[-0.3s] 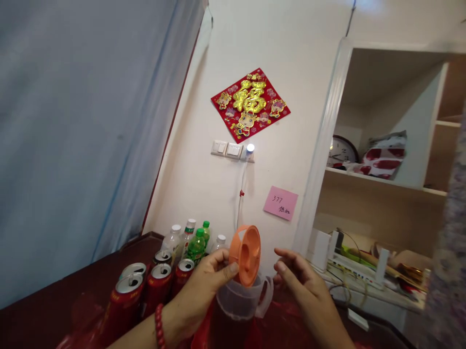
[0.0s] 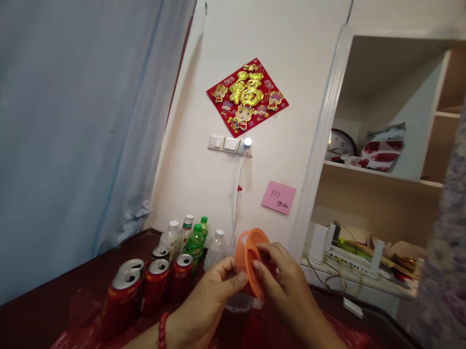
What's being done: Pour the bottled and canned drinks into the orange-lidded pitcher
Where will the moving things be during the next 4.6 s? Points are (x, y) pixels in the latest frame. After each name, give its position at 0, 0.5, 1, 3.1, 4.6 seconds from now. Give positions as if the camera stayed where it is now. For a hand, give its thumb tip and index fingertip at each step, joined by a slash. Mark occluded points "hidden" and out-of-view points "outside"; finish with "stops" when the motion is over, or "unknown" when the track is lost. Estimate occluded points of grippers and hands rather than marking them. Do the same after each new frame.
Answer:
orange pitcher lid: (253, 262) (231, 247) (219, 258) (287, 274) (239, 261)
clear plastic pitcher: (240, 301) (238, 285) (236, 288) (297, 315) (237, 284)
left hand: (254, 273)/(256, 267) (229, 284)/(222, 248) (233, 289)/(231, 253) (290, 272)/(246, 310) (248, 302)/(229, 254)
right hand: (258, 261)/(254, 255) (245, 246)/(241, 250) (241, 261)/(237, 267) unknown

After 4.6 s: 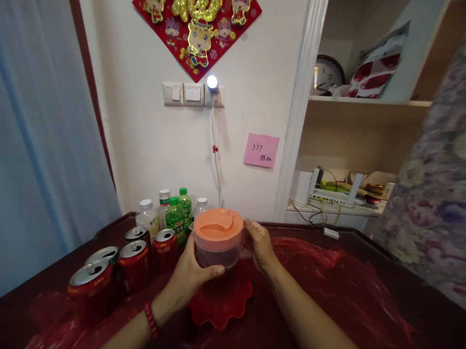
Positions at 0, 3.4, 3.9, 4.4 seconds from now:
orange pitcher lid: (218, 226) (307, 231) stops
clear plastic pitcher: (218, 248) (304, 256) stops
red scalloped plate: (221, 299) (226, 287) (222, 287) (218, 288)
left hand: (226, 264)/(206, 222) (193, 293)/(198, 272) (182, 255)/(185, 242) (193, 274)/(195, 265)

